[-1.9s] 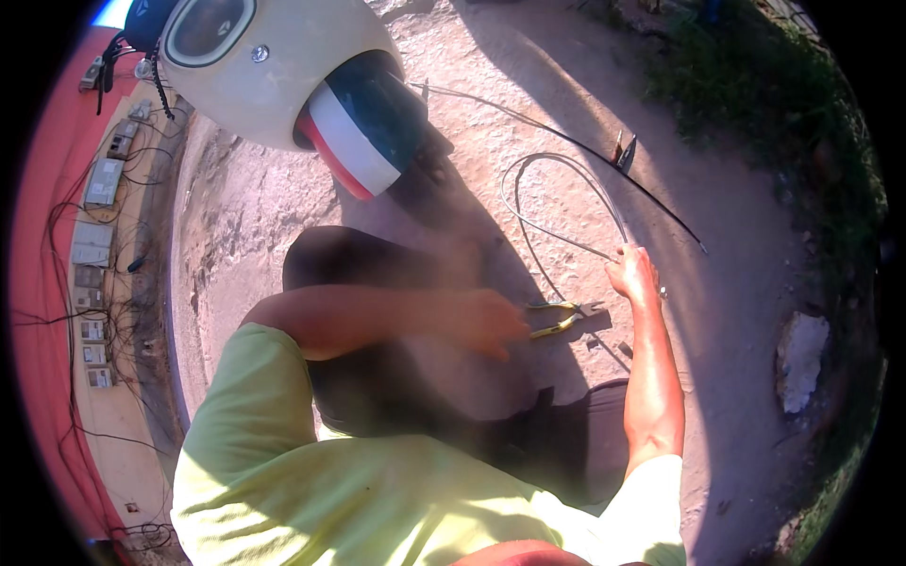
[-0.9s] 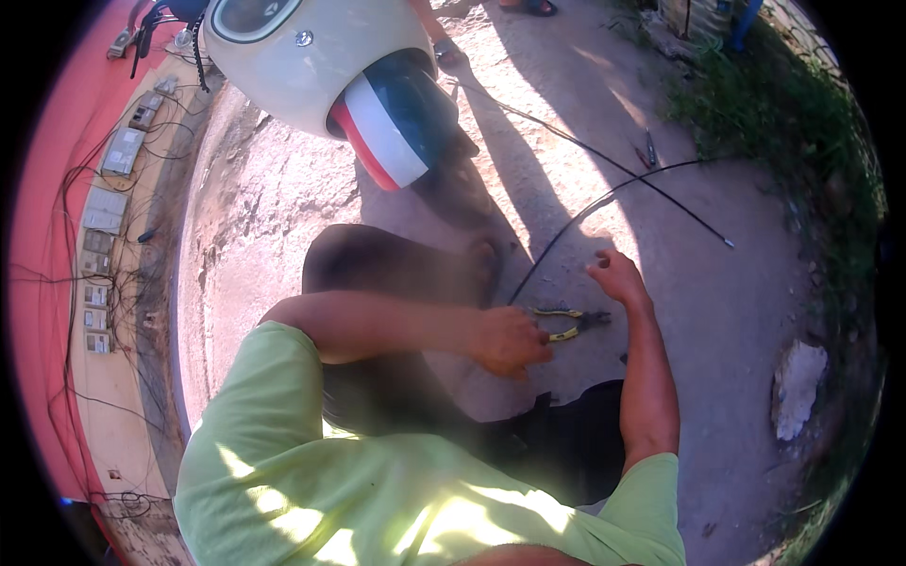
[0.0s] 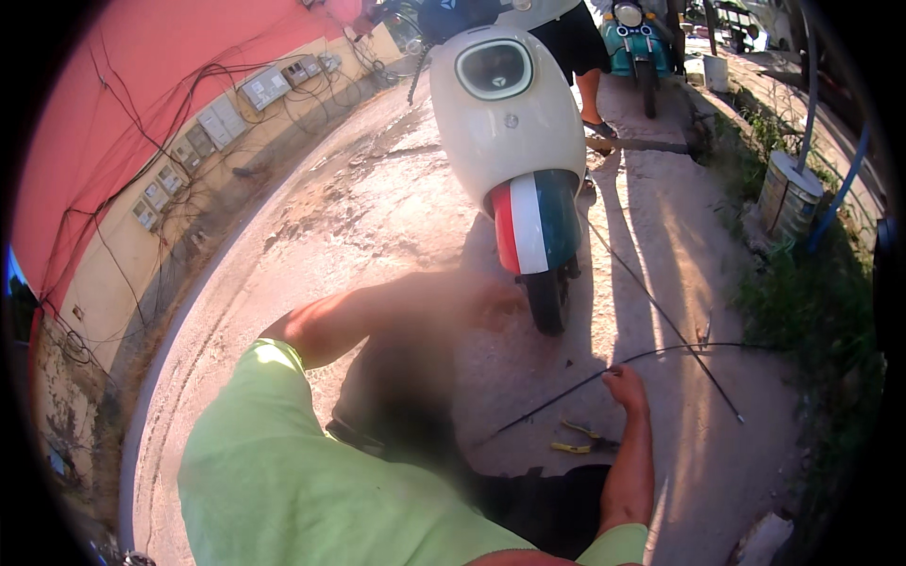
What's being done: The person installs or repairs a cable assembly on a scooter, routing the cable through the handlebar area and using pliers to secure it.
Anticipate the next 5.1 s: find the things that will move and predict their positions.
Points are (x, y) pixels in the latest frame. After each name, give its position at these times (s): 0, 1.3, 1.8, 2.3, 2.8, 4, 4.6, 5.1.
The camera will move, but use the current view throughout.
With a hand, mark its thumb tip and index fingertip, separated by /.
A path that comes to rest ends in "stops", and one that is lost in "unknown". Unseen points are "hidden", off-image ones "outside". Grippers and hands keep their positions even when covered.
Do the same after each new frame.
black spiral cable wrap: (418, 74) (446, 61) (424, 62) (403, 64) (384, 67) (437, 34) stops
left hand: (500, 327)/(522, 309) (441, 67)/(453, 60) (417, 53)/(425, 49) (394, 69)/(395, 61) (378, 80)/(389, 80) (436, 58)/(446, 57) (430, 52)/(439, 52) (426, 47)/(438, 49)
right hand: (602, 375)/(611, 367) (442, 47)/(439, 37) (450, 37)/(445, 31) (430, 10)/(423, 0) (426, 20)/(424, 3) (420, 2)/outside outside outside

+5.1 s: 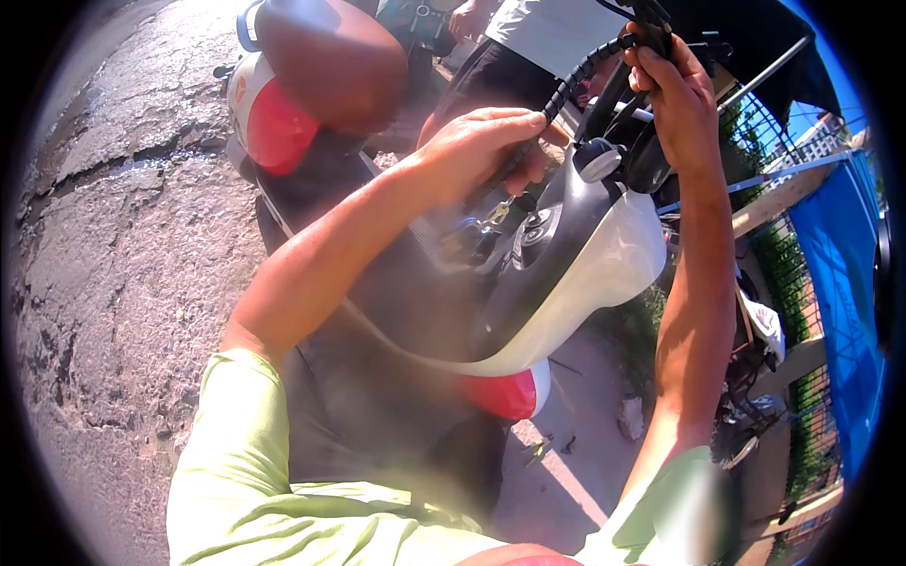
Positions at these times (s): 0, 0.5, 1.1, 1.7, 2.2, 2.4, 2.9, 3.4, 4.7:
black spiral cable wrap: (562, 92) (539, 124) (573, 127) (569, 107) (569, 100) (571, 98) (560, 86) (584, 139) (617, 193)
left hand: (542, 116)/(562, 146) (626, 51)/(618, 30) (636, 46)/(638, 39) (644, 49)/(639, 37) (625, 43)/(635, 51) (622, 41)/(635, 53) (608, 50)/(621, 59) (647, 63)/(650, 87) (646, 48)/(643, 39)
right hand: (648, 53)/(635, 27) (637, 50)/(623, 31) (670, 52)/(655, 28) (665, 47)/(664, 23) (673, 54)/(666, 36) (667, 51)/(665, 31) (647, 64)/(660, 25) (661, 45)/(655, 24) (658, 79)/(666, 57)

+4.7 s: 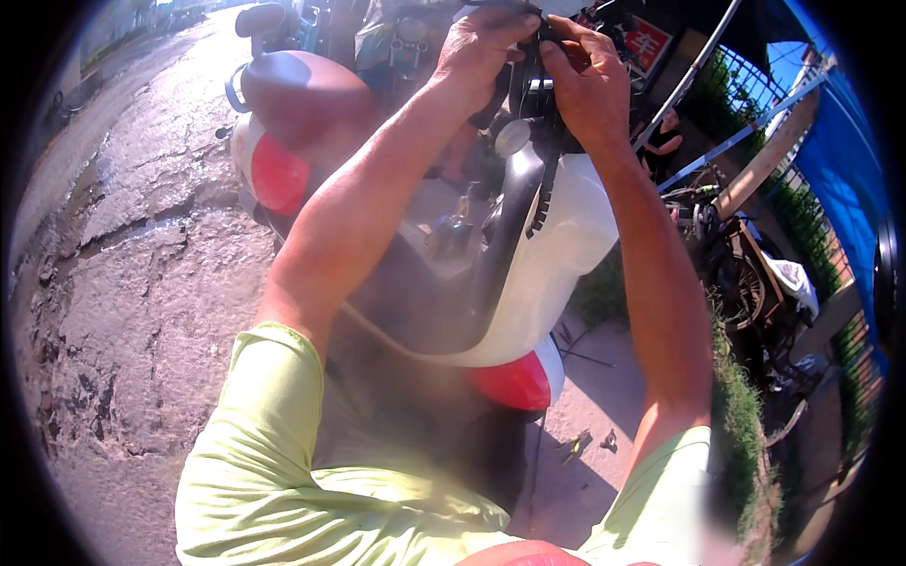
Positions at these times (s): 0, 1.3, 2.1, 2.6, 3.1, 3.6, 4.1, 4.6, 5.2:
black spiral cable wrap: (549, 158) (598, 155) hidden hidden hidden hidden hidden (585, 92) (599, 148)
left hand: (532, 22)/(535, 15) (539, 31)/(534, 30) (551, 40)/(552, 22) (540, 36)/(545, 31) (559, 43)/(567, 52) (566, 46)/(565, 44) (555, 43)/(554, 40) (545, 35)/(544, 34) (550, 33)/(547, 34)
right hand: (544, 44)/(552, 22) (534, 41)/(542, 34) (532, 12)/(536, 9) (527, 9)/(542, 5) (528, 12)/(552, 9) (536, 22)/(554, 19) (540, 40)/(554, 36) (568, 54)/(553, 61) (585, 56)/(571, 38)

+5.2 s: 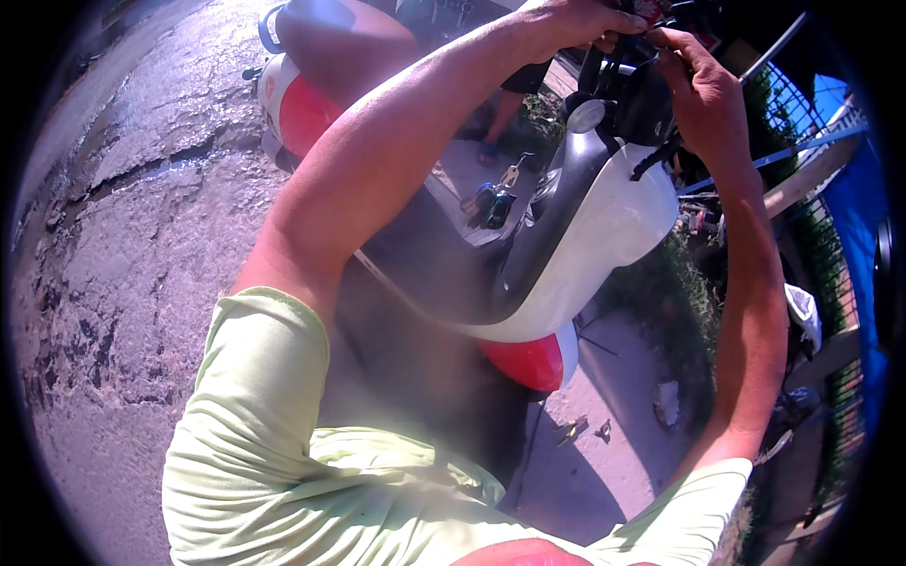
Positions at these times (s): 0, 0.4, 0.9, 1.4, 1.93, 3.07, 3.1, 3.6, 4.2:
black spiral cable wrap: (665, 146) hidden hidden hidden (566, 82) (636, 151) (642, 147) hidden hidden
left hand: (638, 20)/(630, 19) (630, 30)/(621, 25) (614, 33)/(612, 28) (614, 24)/(611, 17) (571, 52)/(567, 41) (617, 24)/(618, 22) (615, 22)/(617, 20) (607, 30)/(616, 34) (613, 33)/(612, 40)
right hand: (667, 51)/(655, 30) (653, 27)/(662, 27) (642, 35)/(640, 23) (632, 42)/(639, 19) (634, 37)/(632, 27) (644, 26)/(649, 22) (644, 23)/(649, 20) (638, 34)/(633, 21) (644, 47)/(637, 27)

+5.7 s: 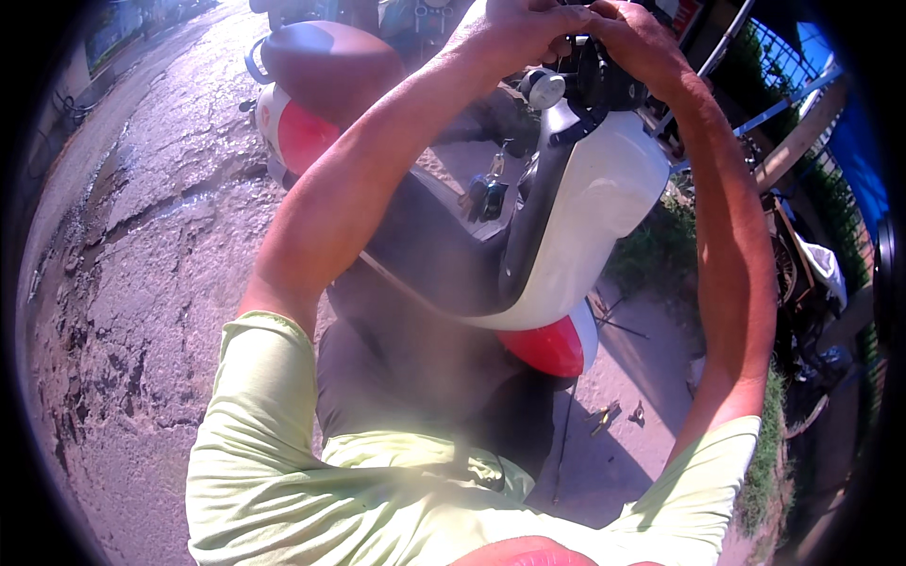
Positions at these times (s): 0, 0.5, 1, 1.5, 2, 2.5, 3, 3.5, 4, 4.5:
black spiral cable wrap: (595, 105) (585, 98) (660, 121) hidden hidden hidden hidden hidden (628, 113) hidden
left hand: (581, 26)/(577, 37) outside outside (572, 2)/(565, 2) (555, 10)/(562, 9) (570, 20)/(565, 16) (561, 25)/(560, 31) (563, 60)/(558, 57) (560, 40)/(553, 42) (586, 5)/(585, 5)
right hand: (582, 16)/(576, 27) (564, 12)/(566, 7) (596, 11)/(589, 12) outside (582, 21)/(568, 5) (587, 9)/outside (584, 20)/(566, 2) (583, 21)/(564, 7) (578, 14)/(565, 6) (585, 1)/(597, 11)

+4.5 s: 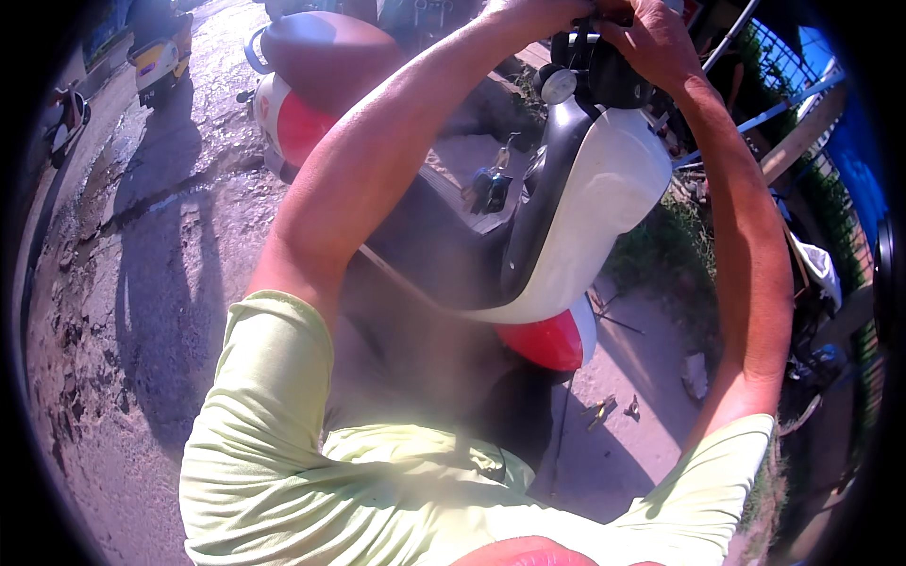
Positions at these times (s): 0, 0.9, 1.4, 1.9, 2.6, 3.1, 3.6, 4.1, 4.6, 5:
black spiral cable wrap: hidden hidden hidden (590, 67) (626, 92) (650, 112) (585, 2) (583, 8) (582, 11) (578, 21)
left hand: (601, 3)/(599, 3) (578, 23)/(592, 23) (586, 40)/(583, 45) (606, 96)/(591, 73) (545, 7)/outside (573, 7)/(576, 0) (580, 10)/(583, 5) (580, 17)/(582, 6) (578, 23)/(578, 10) (568, 32)/(566, 30)
right hand: outside/(609, 9) (601, 5)/outside (589, 6)/(595, 4) (587, 17)/(591, 15) (558, 2)/outside (610, 27)/(615, 13) outside/(599, 8) (604, 14)/(608, 6) (591, 1)/outside (593, 12)/(587, 0)

